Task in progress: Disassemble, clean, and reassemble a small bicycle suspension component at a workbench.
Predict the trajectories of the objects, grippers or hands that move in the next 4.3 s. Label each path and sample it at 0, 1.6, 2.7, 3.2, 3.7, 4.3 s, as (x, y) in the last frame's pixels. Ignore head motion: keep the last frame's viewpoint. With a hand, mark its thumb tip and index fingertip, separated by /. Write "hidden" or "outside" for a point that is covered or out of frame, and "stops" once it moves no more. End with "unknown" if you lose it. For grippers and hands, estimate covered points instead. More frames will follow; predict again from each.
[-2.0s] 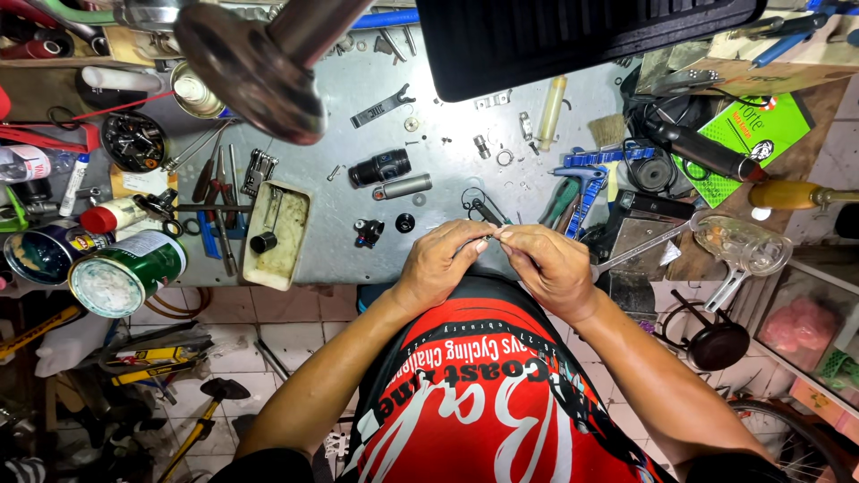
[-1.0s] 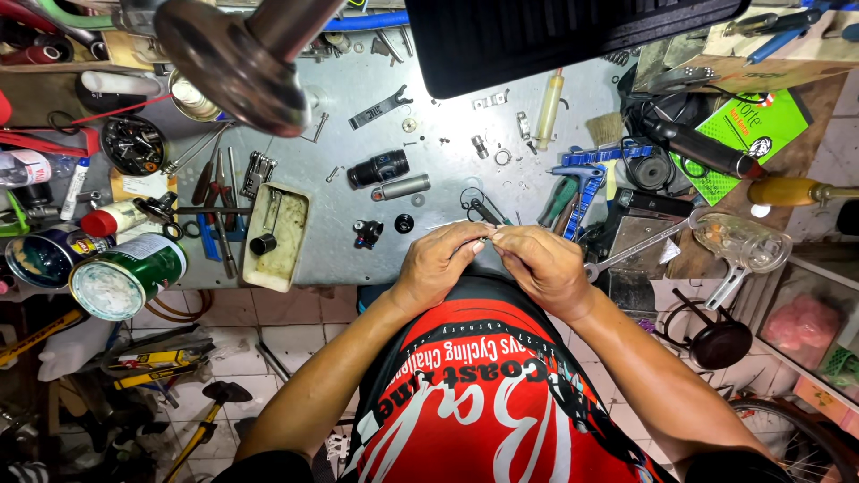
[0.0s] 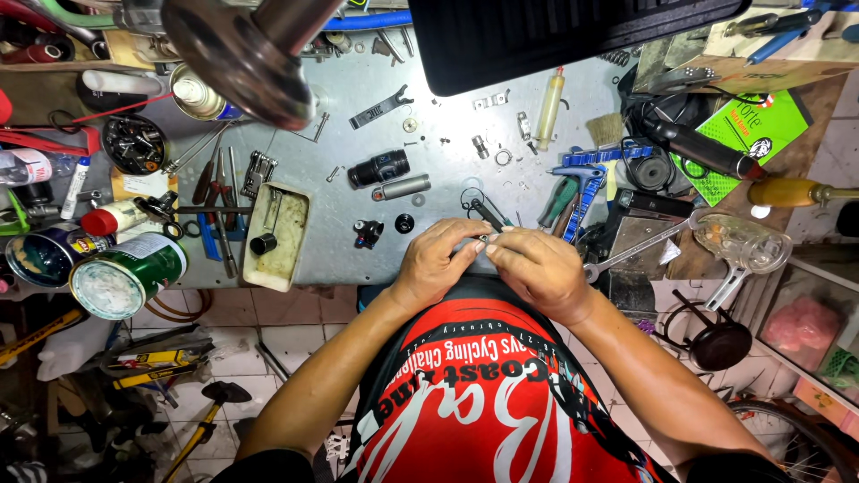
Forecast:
small metal valve shaft: (486, 239) (417, 233) (449, 287) (416, 308) (423, 316) (449, 295)
left hand: (482, 241)/(488, 231) (414, 227)/(420, 215) (452, 291)/(461, 283) (417, 308)/(428, 299) (424, 322)/(436, 311) (455, 296)/(462, 287)
right hand: (494, 255)/(488, 254) (499, 227)/(497, 223) unknown

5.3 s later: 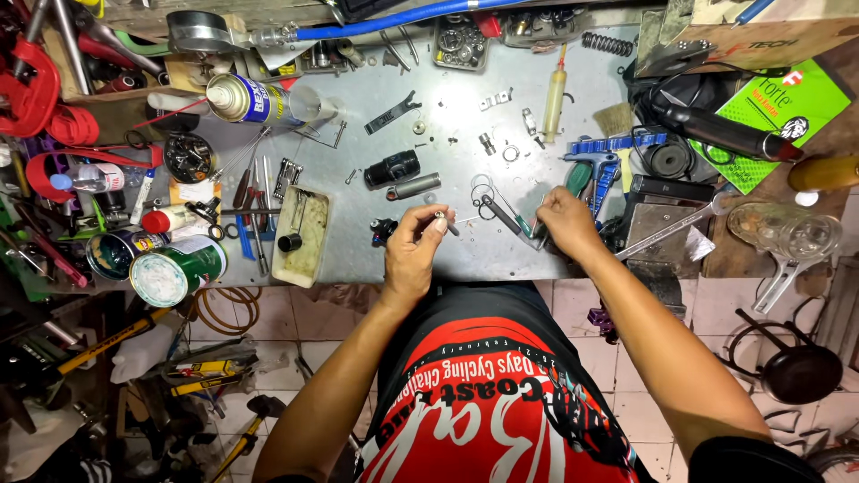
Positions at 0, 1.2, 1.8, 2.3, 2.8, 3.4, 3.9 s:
small metal valve shaft: (447, 223) (477, 224) (494, 240) (486, 228) (449, 207) (427, 227) (434, 225)
left hand: (442, 219)/(444, 206) (469, 213)/(468, 197) (493, 236)/(504, 221) (484, 226)/(496, 215) (450, 213)/(457, 205) (431, 228)/(435, 217) (433, 223)/(439, 213)
right hand: (541, 213)/(543, 212) (497, 250)/(491, 242) (496, 238)/(494, 231) (492, 230)/(491, 222) (498, 243)/(499, 235) (462, 240)/(462, 240) (474, 238)/(458, 217)

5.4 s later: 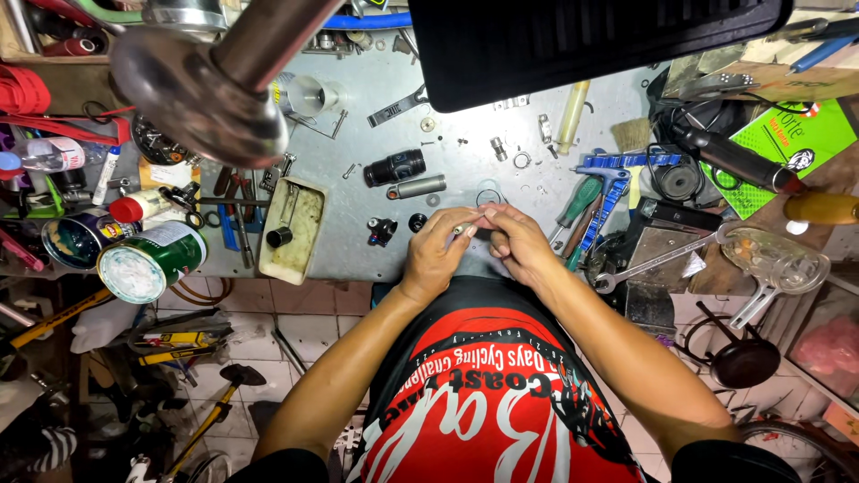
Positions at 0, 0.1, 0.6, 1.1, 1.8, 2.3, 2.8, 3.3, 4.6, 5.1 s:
small metal valve shaft: (463, 229) (471, 231) (476, 236) (458, 219) (461, 217) (460, 219) (459, 246) (480, 279) (494, 277) (505, 272)
green-handled pick tool: (521, 231) (521, 231) (521, 231) (521, 231) hidden hidden (515, 257) (560, 275) (598, 234) (597, 310)
left hand: (472, 226)/(477, 215) (477, 228)/(483, 219) (474, 233)/(480, 227) (456, 218)/(465, 212) (459, 216)/(458, 219) (457, 219)/(465, 213) (458, 243)/(468, 236) (478, 277)/(491, 266) (497, 274)/(511, 260) (504, 271)/(516, 258)
right hand: (489, 212)/(485, 207) (482, 218)/(477, 213) (479, 229)/(471, 220) (543, 200)/(533, 193) (538, 247)/(523, 236) (529, 230)/(528, 213) (527, 267)/(504, 238) (567, 275)/(544, 257) (559, 249)/(550, 245) (539, 302)/(544, 286)

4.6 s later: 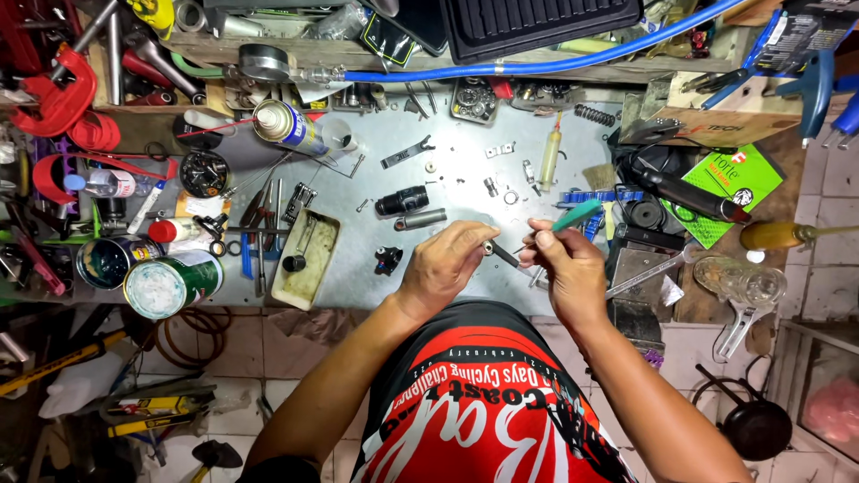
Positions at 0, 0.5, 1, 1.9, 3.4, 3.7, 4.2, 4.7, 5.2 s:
green-handled pick tool: (569, 219) (572, 262) (549, 266) (550, 270) (547, 274) (548, 274) (545, 273) (561, 279) (559, 272)
left hand: (490, 245)/(501, 231) (495, 247)/(505, 235) (493, 249)/(503, 237) (499, 256)/(510, 243) stops
right hand: (540, 234)/(533, 234) (525, 262)/(528, 249) (512, 259)/(517, 252) (519, 260)/(519, 254) (514, 264)/(516, 260) (514, 265)/(516, 262) (515, 264)/(514, 259) (520, 269)/(525, 263) (518, 264)/(522, 259)

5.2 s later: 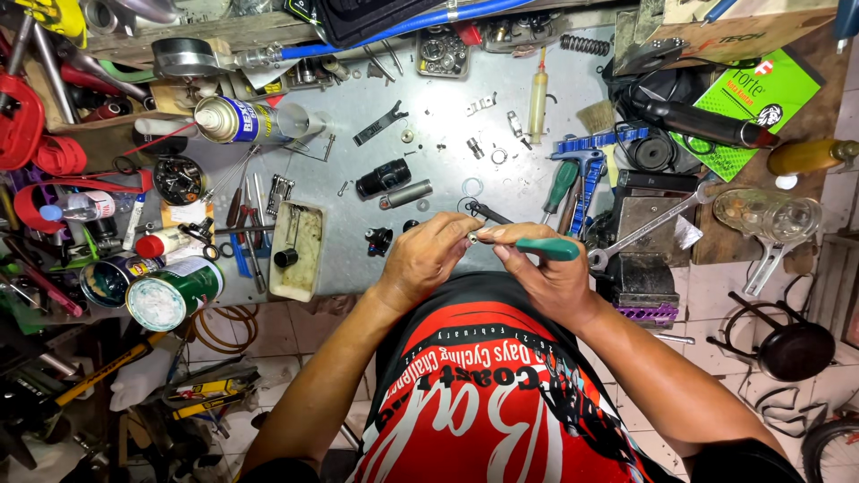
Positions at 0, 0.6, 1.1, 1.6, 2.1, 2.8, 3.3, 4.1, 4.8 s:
green-handled pick tool: (538, 247) (531, 250) (525, 250) stops

